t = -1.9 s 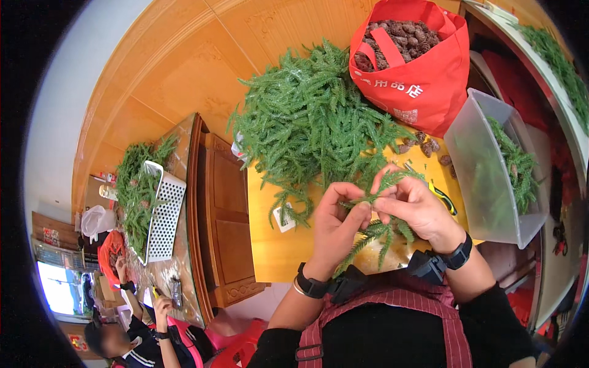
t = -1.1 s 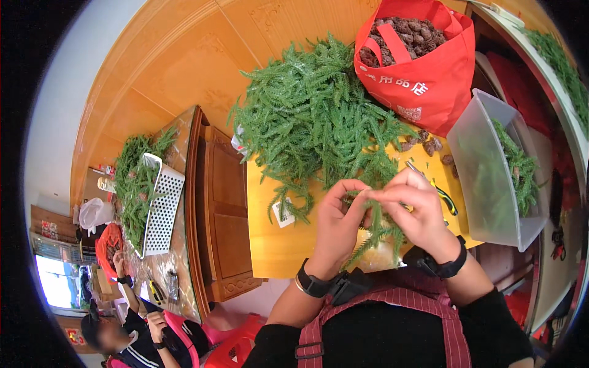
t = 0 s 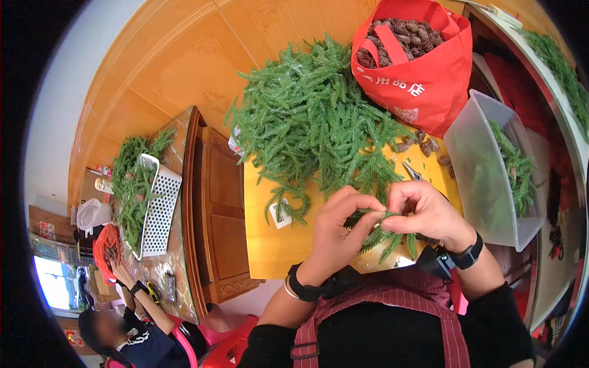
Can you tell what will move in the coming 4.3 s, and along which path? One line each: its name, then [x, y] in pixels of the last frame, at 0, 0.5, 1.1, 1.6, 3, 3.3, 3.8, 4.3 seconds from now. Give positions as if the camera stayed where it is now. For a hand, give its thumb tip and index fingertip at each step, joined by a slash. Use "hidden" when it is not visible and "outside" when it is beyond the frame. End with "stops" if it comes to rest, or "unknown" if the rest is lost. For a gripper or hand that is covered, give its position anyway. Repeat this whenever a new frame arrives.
green artificial pine sprig: [385, 232] [378, 228] [375, 218] [376, 213] [384, 235] [378, 235] [376, 219] [388, 215]
left hand: [377, 214]/[376, 209] [372, 201]/[371, 197] [358, 203]/[356, 200] [369, 213]/[367, 209] [376, 216]/[373, 211] [366, 205]/[365, 202] [366, 211]/[363, 205] [380, 234]/[379, 231]
right hand: [384, 225]/[399, 219] [384, 205]/[397, 202] [384, 210]/[384, 204] [382, 210]/[380, 204] [389, 231]/[391, 220] [384, 208]/[395, 206] [386, 216]/[387, 202] [386, 228]/[384, 225]

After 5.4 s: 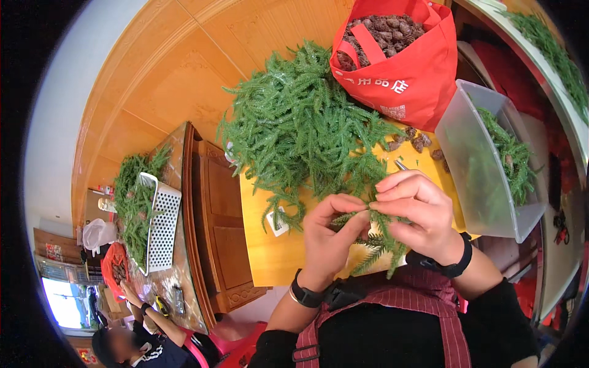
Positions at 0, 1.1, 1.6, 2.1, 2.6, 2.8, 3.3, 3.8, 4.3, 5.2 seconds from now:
green artificial pine sprig: [379, 232] [395, 220] [388, 225] [366, 206] [359, 199] [358, 199] [365, 204] [369, 203] stops
yellow and black needle-nose pliers: [404, 167] [404, 167] [404, 167] [418, 185] [433, 183] [435, 227] [407, 246] [409, 246] [408, 245] [408, 239]
left hand: [367, 217]/[359, 210] [376, 233]/[386, 229] [381, 235]/[382, 222] [361, 215]/[351, 206] [345, 218]/[345, 213] [342, 221]/[344, 217] [351, 231]/[357, 227] [355, 228]/[361, 226] [361, 230]/[363, 228] [359, 226]/[360, 221]
right hand: [384, 215]/[381, 210] [403, 235]/[403, 230] [396, 234]/[395, 228] [425, 202]/[430, 184] [440, 200]/[437, 201] [438, 254]/[430, 246] [419, 276]/[407, 269] [418, 275]/[411, 269] [417, 275]/[407, 267] [416, 271]/[424, 259]

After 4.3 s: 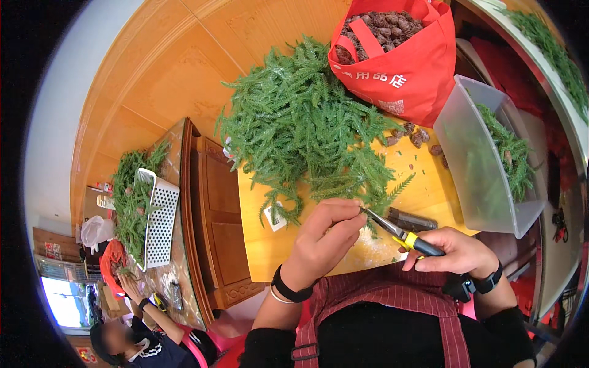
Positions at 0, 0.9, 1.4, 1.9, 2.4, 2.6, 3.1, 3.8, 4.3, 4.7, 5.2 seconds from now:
green artificial pine sprig: [370, 197] [371, 196] [376, 201] [363, 188] [363, 189] [365, 188] [367, 186] [362, 181] [367, 186] [378, 196] [370, 184]
left hand: [359, 224]/[361, 221] [357, 219]/[358, 215] [356, 216]/[352, 211] [357, 211]/[351, 198] [353, 208]/[351, 203] [352, 210]/[347, 205] [351, 206]/[353, 202] [352, 209]/[354, 209] [353, 211]/[356, 209] [352, 209]/[352, 207] [350, 205]/[352, 199]
right hand: [416, 270]/[406, 262] [414, 266]/[423, 254] [412, 255]/[425, 246] [407, 266]/[408, 256] [417, 256]/[407, 260] [418, 256]/[406, 259] [422, 253]/[409, 255] [427, 254]/[413, 259] [421, 261]/[416, 257] [417, 257]/[432, 250] [424, 259]/[416, 260]

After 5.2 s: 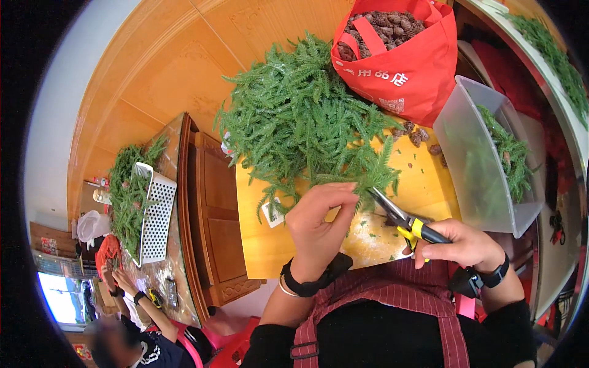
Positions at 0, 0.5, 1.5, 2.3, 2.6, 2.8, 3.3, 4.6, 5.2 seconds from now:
green artificial pine sprig: [370, 180] [373, 180] [380, 194] stops
right hand: [423, 256]/[415, 257] [419, 252]/[412, 252] [412, 249]/[412, 245] [418, 249]/[406, 251] [413, 250]/[424, 253] [411, 252]/[428, 251] [418, 254]/[405, 255] [414, 252]/[429, 244] [421, 254]/[418, 259]

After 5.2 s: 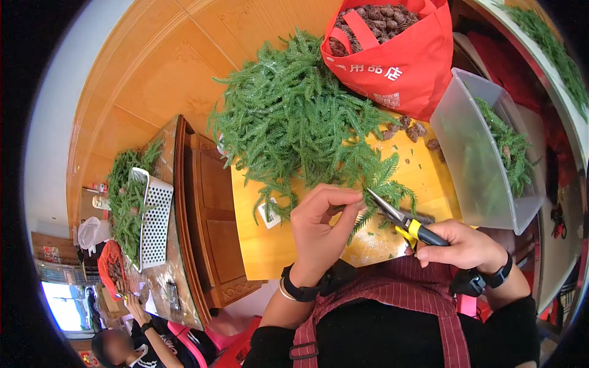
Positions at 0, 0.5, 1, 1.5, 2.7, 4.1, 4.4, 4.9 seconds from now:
green artificial pine sprig: [379, 191] [380, 195] [385, 200] [384, 196] [371, 185] [371, 182] [372, 183] [376, 186]
yellow and black needle-nose pliers: [410, 229] [412, 230] [407, 233] [409, 236] [423, 230] [416, 229] [411, 230] [414, 227]
left hand: [357, 204]/[357, 197] [357, 206]/[358, 197] [360, 205]/[357, 198] [360, 206]/[360, 198] [358, 206]/[356, 184] [354, 204]/[349, 194] [353, 209]/[351, 202] [354, 210]/[357, 206]
right hand: [419, 254]/[416, 259] [416, 257]/[436, 253] [412, 262]/[418, 257] [419, 264]/[407, 263] [428, 260]/[426, 260] [423, 261]/[425, 257] [420, 261]/[419, 258] [425, 257]/[427, 252]

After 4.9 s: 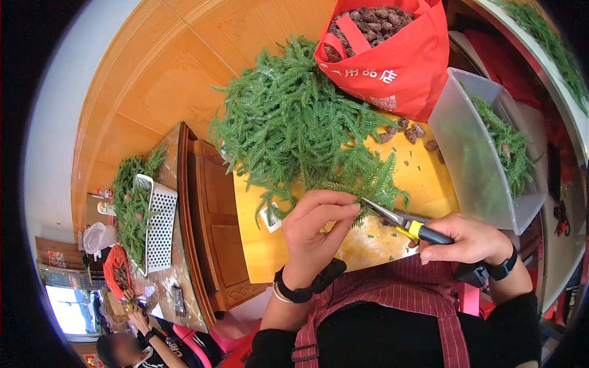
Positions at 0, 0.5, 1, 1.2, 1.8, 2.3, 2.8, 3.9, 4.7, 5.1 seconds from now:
green artificial pine sprig: [372, 190] [373, 192] [374, 195] [374, 195] [356, 197] [355, 238] [355, 205] [365, 208] [360, 217] [360, 217]
yellow and black needle-nose pliers: [411, 229] [413, 229] [414, 227] [412, 228] [406, 231] [414, 249] [435, 209] [400, 217] stops
left hand: [351, 214]/[352, 210] [351, 211]/[352, 206] [354, 212]/[355, 208] [354, 212]/[356, 209] [354, 223]/[336, 175] [359, 225]/[378, 187] [344, 208]/[337, 197] [357, 212]/[349, 205] stops
right hand: [422, 259]/[425, 254] [424, 257]/[429, 253] [422, 256]/[430, 250] [419, 255]/[438, 248] [419, 250]/[423, 266] [437, 261]/[442, 275] [432, 241]/[430, 243] [402, 248]/[400, 244] [407, 241]/[393, 250] [414, 236]/[397, 248]

